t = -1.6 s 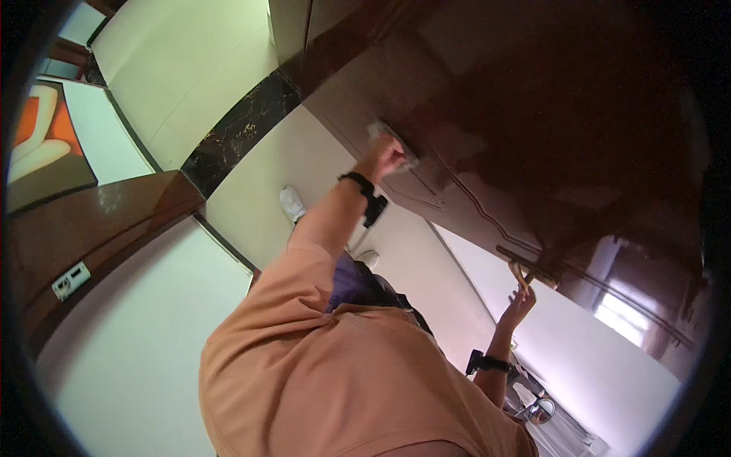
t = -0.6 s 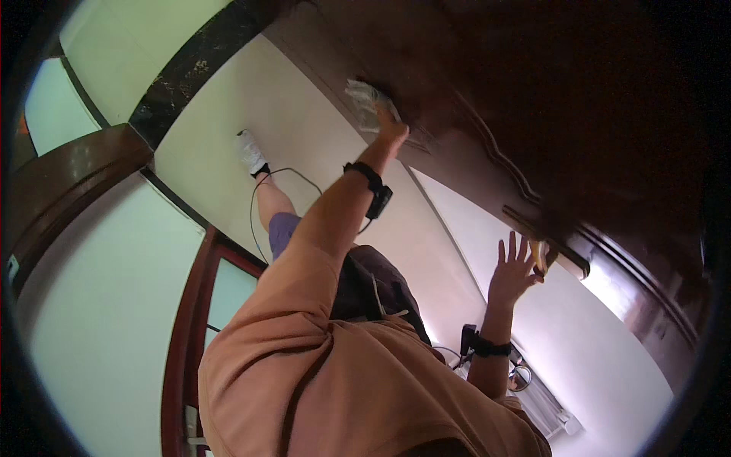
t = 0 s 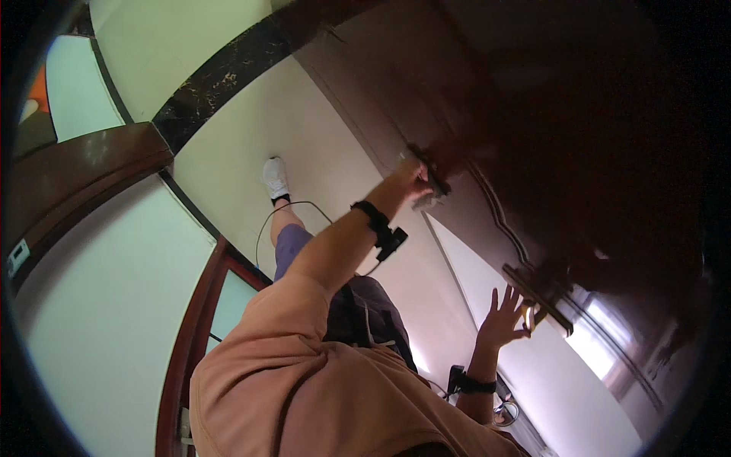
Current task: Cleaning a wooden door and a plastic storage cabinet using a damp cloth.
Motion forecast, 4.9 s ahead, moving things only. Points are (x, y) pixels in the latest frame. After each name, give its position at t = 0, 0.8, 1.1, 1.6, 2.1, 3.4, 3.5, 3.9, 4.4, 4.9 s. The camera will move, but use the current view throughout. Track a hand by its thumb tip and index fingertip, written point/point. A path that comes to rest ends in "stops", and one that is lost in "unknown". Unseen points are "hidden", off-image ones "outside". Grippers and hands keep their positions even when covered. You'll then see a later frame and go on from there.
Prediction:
gray cleaning cloth: (423, 178) (323, 62) (365, 148) (411, 189) (326, 57) (409, 177) (364, 155) (332, 63) (290, 109) (199, 335)
left hand: (424, 166)/(418, 164) (358, 87)/(338, 63) (398, 167)/(386, 143) (423, 204)/(420, 176) (341, 69)/(338, 51) (405, 175)/(402, 170) (369, 158)/(365, 153) (337, 53)/(342, 59) (260, 95)/(277, 84) (145, 371)/(128, 292)
right hand: (528, 333)/(528, 289) (533, 346)/(529, 299) (525, 314)/(527, 284) (502, 271)/(528, 281) (512, 281)/(520, 292) (480, 255)/(493, 251) (471, 250)/(484, 246) (467, 268)/(484, 261) (414, 228)/(417, 218) (313, 311)/(236, 234)

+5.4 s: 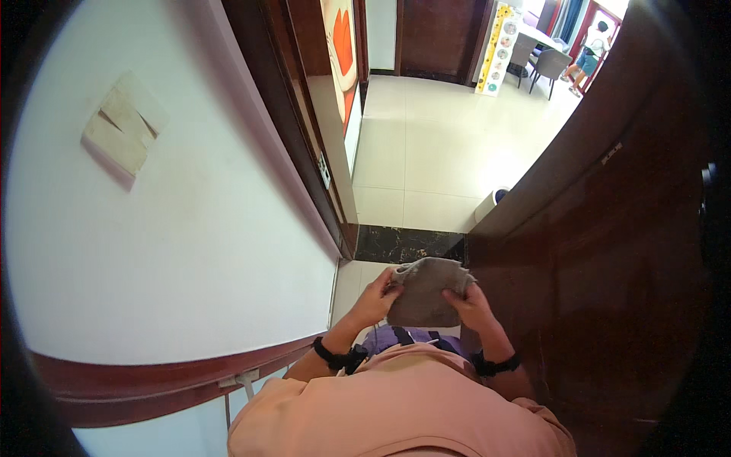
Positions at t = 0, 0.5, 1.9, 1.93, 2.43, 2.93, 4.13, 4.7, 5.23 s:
gray cleaning cloth: (428, 291) (441, 268) (509, 131) (521, 134) (598, 150) (656, 67) hidden (541, 206) (577, 178)
left hand: (400, 286)/(402, 269) (418, 261)/(415, 256) (482, 117)/(491, 110) (483, 112)/(492, 106) (541, 115)/(550, 111) (579, 136)/(589, 120) (580, 121)/(589, 104) (576, 92)/(583, 86) (569, 103)/(579, 99)
right hand: (446, 290)/(444, 278) (484, 250)/(463, 257) (512, 135)/(518, 136) (523, 137)/(529, 140) (583, 148)/(596, 142) (646, 87)/(649, 57) (655, 104)/(660, 83) (536, 190)/(549, 202) (568, 167)/(580, 182)

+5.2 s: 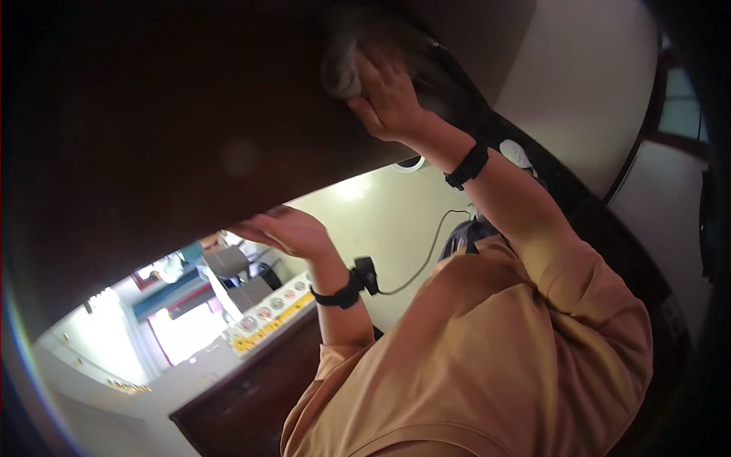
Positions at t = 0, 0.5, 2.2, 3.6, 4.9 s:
gray cleaning cloth: (356, 59) (459, 102) hidden hidden (452, 136)
left hand: (254, 213)/(224, 209) (287, 195)/(250, 184) (378, 124)/(338, 124) (361, 138)/(332, 115) (368, 188)/(362, 172)
right hand: (355, 94)/(358, 45) (443, 108)/(450, 93) unknown

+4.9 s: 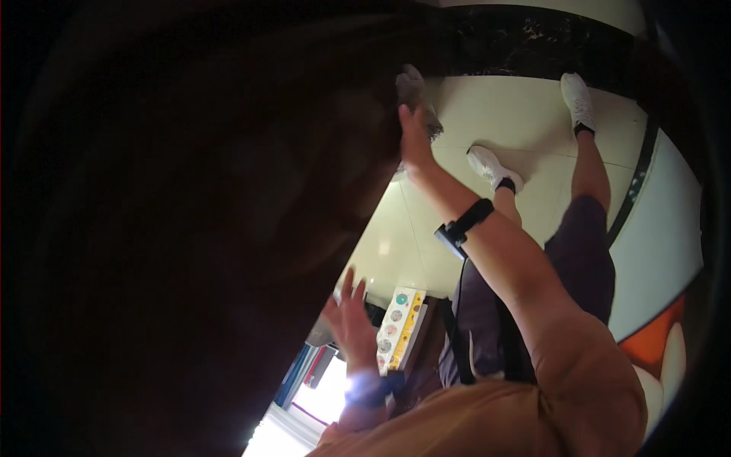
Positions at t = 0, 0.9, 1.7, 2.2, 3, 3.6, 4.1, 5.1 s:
gray cleaning cloth: (417, 103) (392, 50) (420, 154) hidden hidden hidden hidden hidden
left hand: (353, 298)/(332, 276) (308, 328)/(292, 313) (336, 248)/(329, 243) (378, 173)/(343, 166) outside unknown
right hand: (404, 102)/(414, 87) (388, 65)/(388, 41) (429, 127)/(411, 123) unknown

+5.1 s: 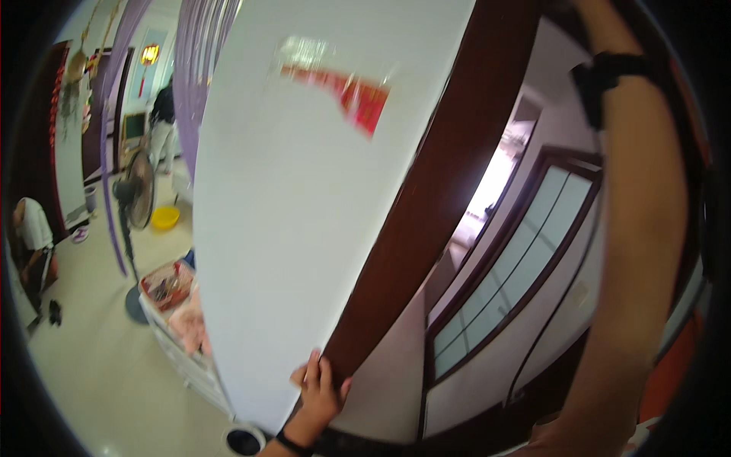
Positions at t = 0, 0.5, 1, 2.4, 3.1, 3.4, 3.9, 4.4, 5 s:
gray cleaning cloth: (458, 96) (376, 262) (365, 308) (304, 414) (289, 426) (289, 427) (302, 416) (321, 396) (328, 439)
left hand: (348, 376)/(323, 357) (328, 380)/(316, 355) (280, 429)/(273, 415) outside outside outside outside outside outside
right hand: outside (386, 284)/(342, 262) (367, 299)/(337, 287) (306, 416)/(290, 417) (292, 429)/(285, 429) (294, 429)/(285, 431) (308, 420)/(296, 421) (325, 403)/(308, 401) (342, 442)/(330, 429)

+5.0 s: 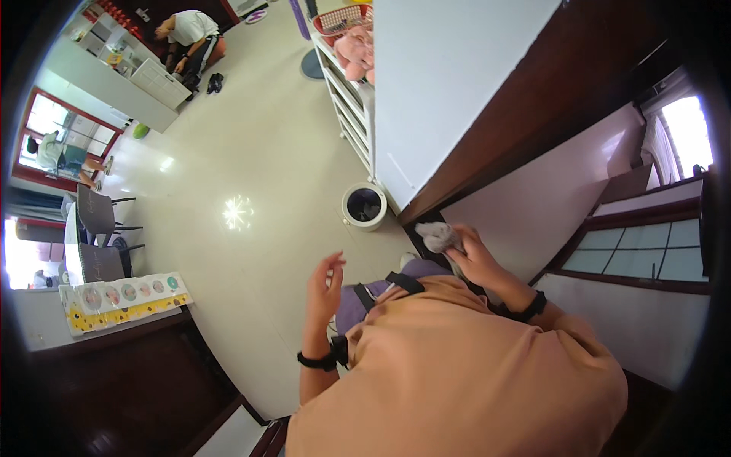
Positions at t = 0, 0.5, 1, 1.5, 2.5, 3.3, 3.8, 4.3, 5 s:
gray cleaning cloth: (439, 236) (329, 223) (279, 204) (241, 112) (283, 133) (367, 109) (362, 79) (383, 104) (377, 118)
left hand: (339, 265)/(339, 251) (314, 213)/(327, 216) (255, 199)/(261, 199) (220, 107)/(226, 99) (307, 56)/(319, 44) (327, 46)/(330, 36) (332, 44)/(337, 32) (331, 43)/(335, 31) (343, 66)/(335, 43)
right hand: (448, 248)/(449, 227) (391, 187)/(349, 183) (296, 197)/(294, 186) (253, 101)/(256, 101) (291, 136)/(305, 142) (360, 101)/(380, 108) (349, 65)/(367, 62) (375, 105)/(380, 92) (368, 118)/(381, 119)

